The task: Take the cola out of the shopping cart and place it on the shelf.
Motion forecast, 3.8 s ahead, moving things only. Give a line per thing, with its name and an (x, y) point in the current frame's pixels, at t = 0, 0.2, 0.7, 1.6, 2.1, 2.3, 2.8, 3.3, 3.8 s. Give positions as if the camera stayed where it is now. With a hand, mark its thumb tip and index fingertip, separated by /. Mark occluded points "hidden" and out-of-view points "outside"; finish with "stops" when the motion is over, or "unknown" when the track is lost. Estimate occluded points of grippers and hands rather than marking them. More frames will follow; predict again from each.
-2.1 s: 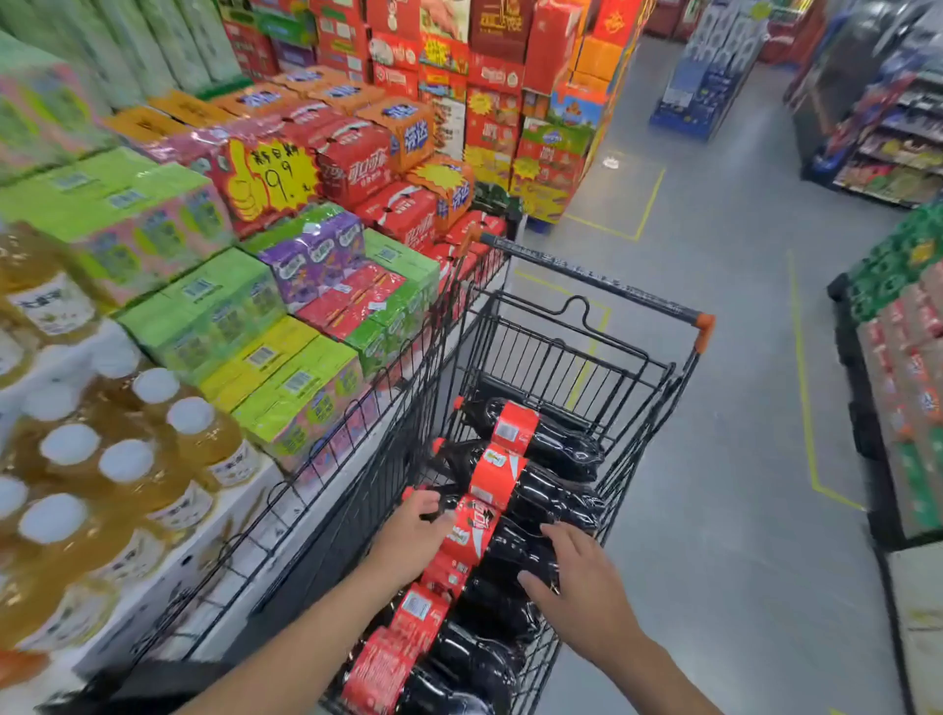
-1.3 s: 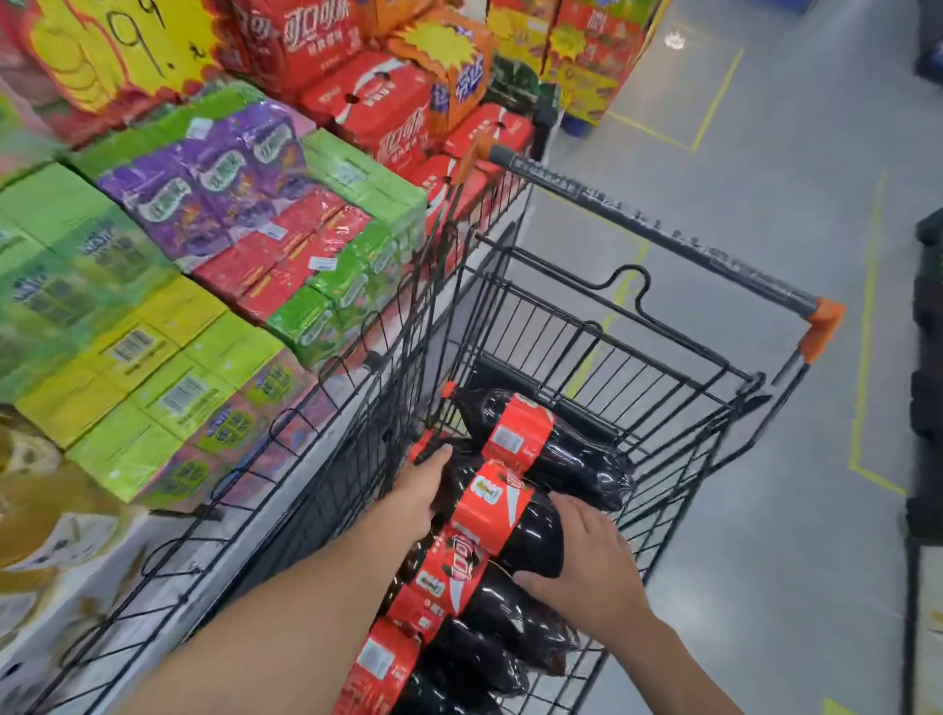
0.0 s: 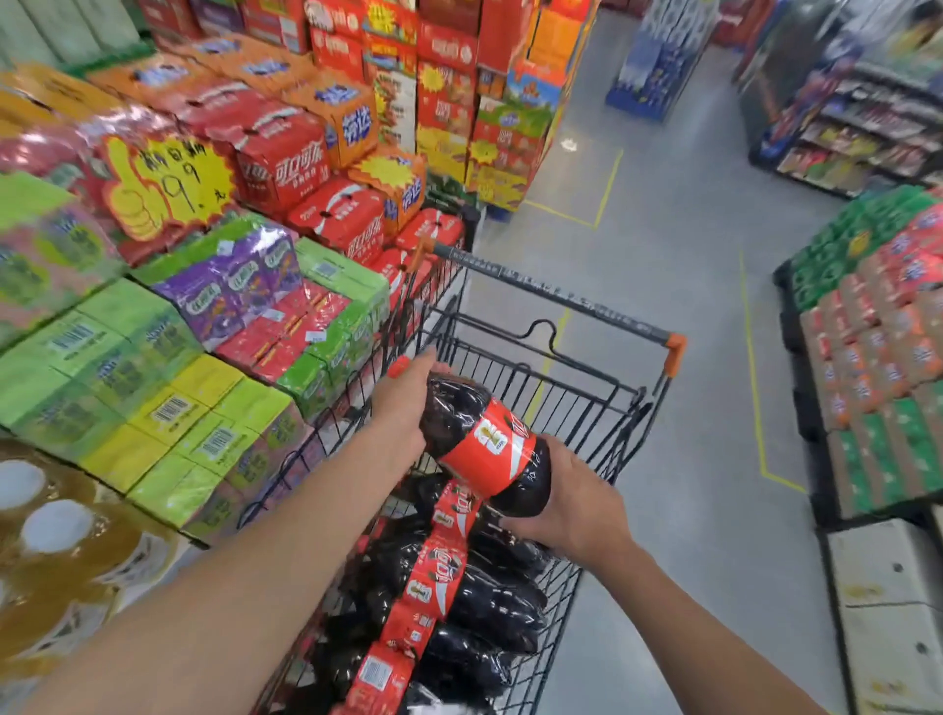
large cola bottle with red label: (482, 444) (483, 427) (381, 539) hidden hidden hidden hidden hidden hidden
left hand: (441, 353)/(449, 373) (425, 315)/(436, 342) (183, 423)/(244, 443) unknown
right hand: (497, 521)/(533, 434) (497, 514)/(538, 409) (445, 659)/(453, 467) unknown

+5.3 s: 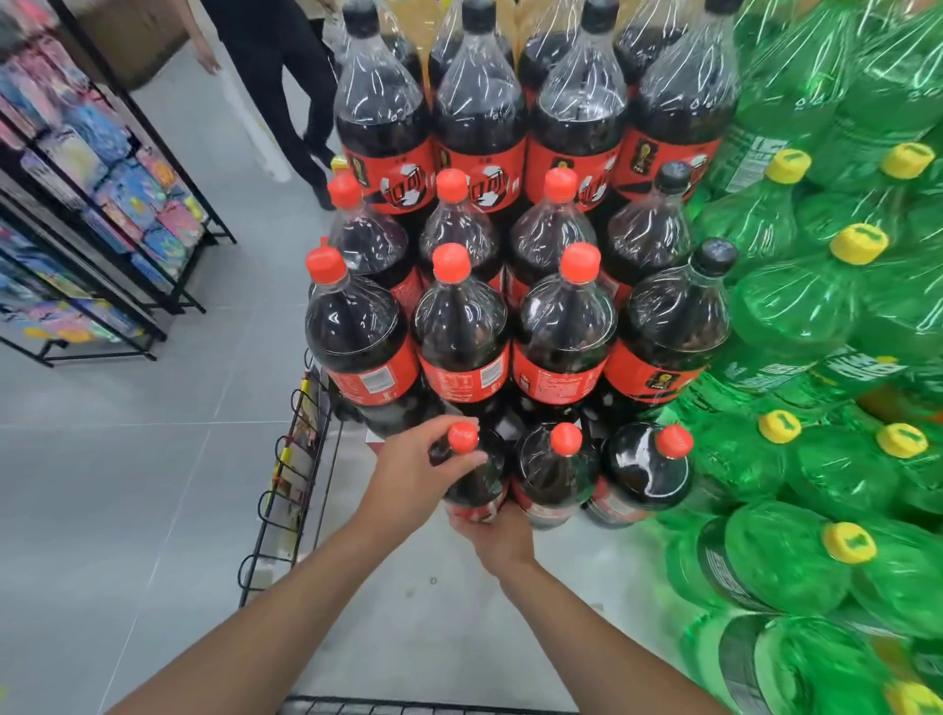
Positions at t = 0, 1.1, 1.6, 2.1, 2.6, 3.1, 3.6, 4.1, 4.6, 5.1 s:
left hand: (481, 455)/(477, 422) (584, 688)/(600, 570) outside unknown
right hand: (442, 518)/(466, 492) (677, 680)/(780, 619) unknown

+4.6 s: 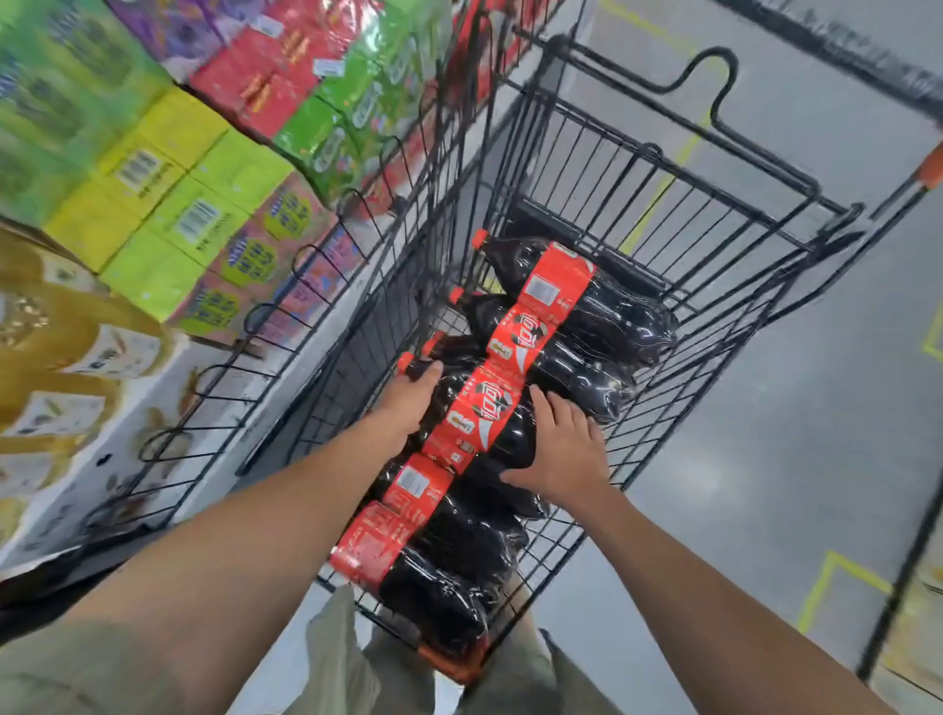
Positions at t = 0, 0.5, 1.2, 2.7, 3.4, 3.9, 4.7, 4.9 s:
large cola bottle with red label: (480, 410) (484, 405) (482, 389) outside hidden hidden hidden hidden
left hand: (439, 357)/(426, 381) (451, 352)/(449, 370) (427, 309)/(433, 331) unknown
right hand: (499, 470)/(539, 381) (498, 468)/(536, 375) (494, 458)/(535, 367) outside unknown

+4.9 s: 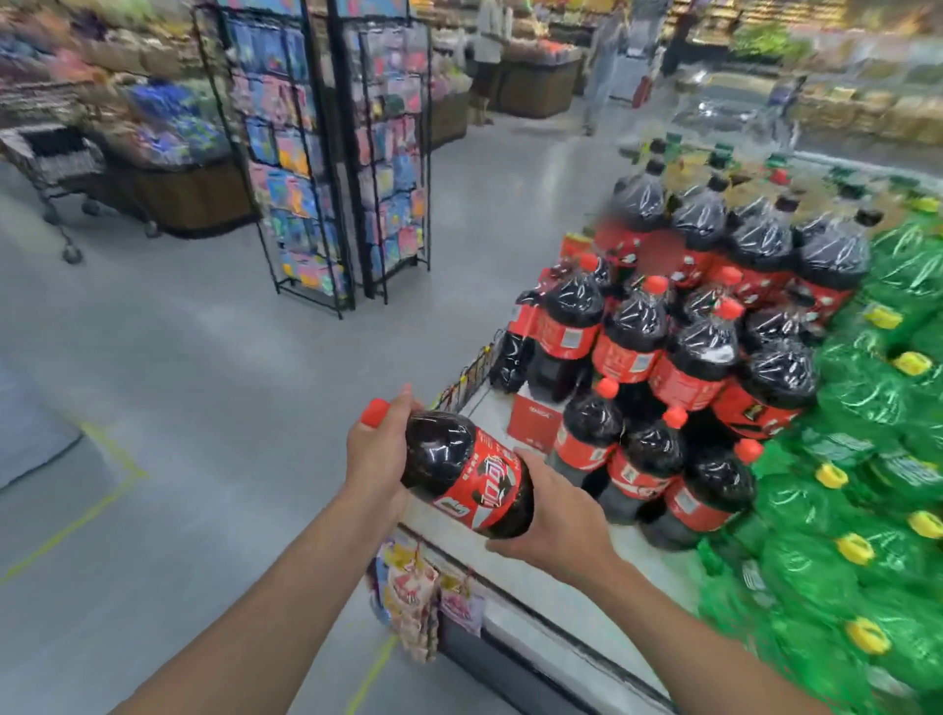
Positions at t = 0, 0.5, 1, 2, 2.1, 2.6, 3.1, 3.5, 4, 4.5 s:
large cola bottle with red label: (466, 472) (506, 426) (529, 426) (537, 404) (528, 408) (528, 408) hidden hidden hidden hidden
left hand: (414, 387)/(420, 407) (523, 349)/(517, 360) (562, 374)/(553, 376) (574, 371)/(572, 354) (582, 376)/(581, 358) (646, 596)/(721, 563) outside outside outside unknown
right hand: (484, 543)/(506, 450) (482, 460)/(527, 424) (498, 431)/(521, 438) (544, 446)/(551, 455) (569, 453)/(583, 470) (713, 635)/(818, 684) outside unknown

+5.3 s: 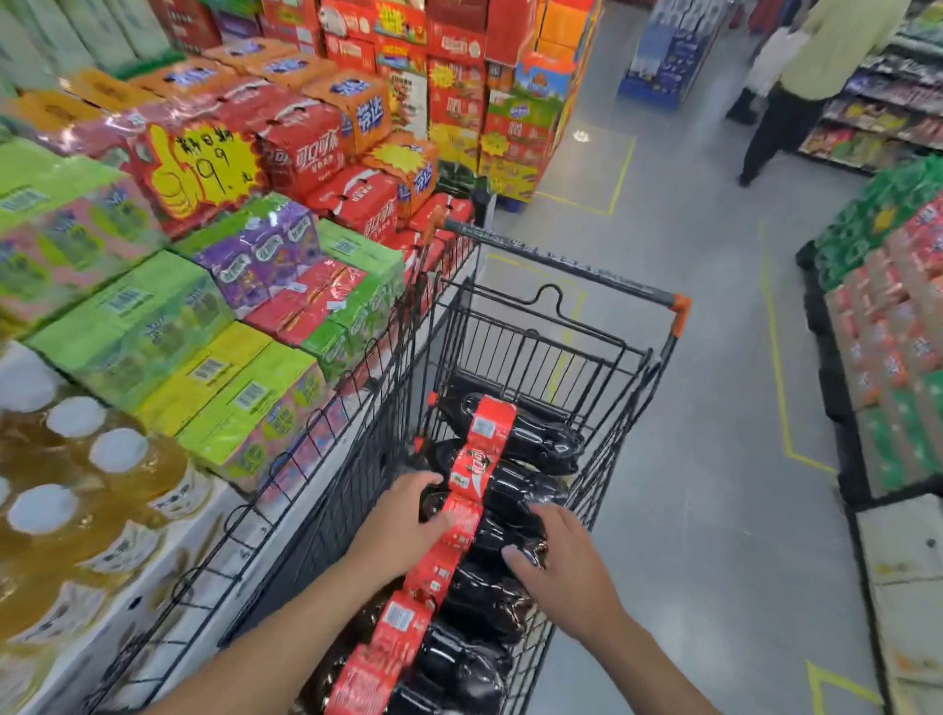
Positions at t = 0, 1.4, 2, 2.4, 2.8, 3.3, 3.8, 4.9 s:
large cola bottle with red label: (500, 426) (501, 414) (499, 379) (508, 340) (485, 358) (383, 493) outside hidden
left hand: (453, 508)/(442, 474) (461, 368)/(455, 397) (465, 326)/(467, 343) (466, 245)/(474, 275) (412, 241)/(442, 264) (183, 386)/(248, 392) unknown
right hand: (507, 543)/(530, 500) (521, 440)/(542, 391) (505, 417)/(538, 368) (507, 402)/(543, 334) (502, 449)/(528, 331) (451, 572)/(405, 414) outside unknown

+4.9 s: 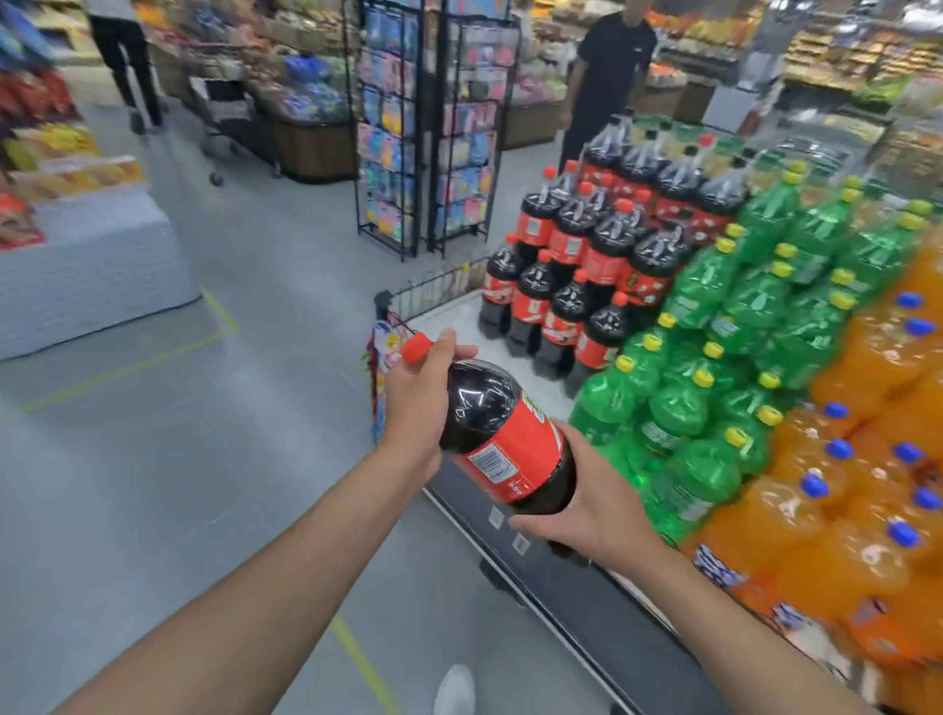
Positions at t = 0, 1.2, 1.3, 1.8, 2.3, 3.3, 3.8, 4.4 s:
large cola bottle with red label: (502, 438) (372, 231) (387, 224) (438, 217) (465, 235) (472, 252) stops
left hand: (454, 334)/(473, 356) (345, 176)/(356, 188) (368, 171)/(376, 181) (449, 178)/(451, 183) (481, 217)/(482, 212) (488, 239)/(489, 235) (489, 228)/(501, 220) (504, 280)/(541, 275)
right hand: (509, 527)/(535, 425) (370, 270)/(392, 230) (383, 262)/(409, 226) (421, 254)/(453, 228) (444, 249)/(466, 255) (459, 273)/(472, 275) (495, 274)/(495, 282) (523, 300)/(566, 329)

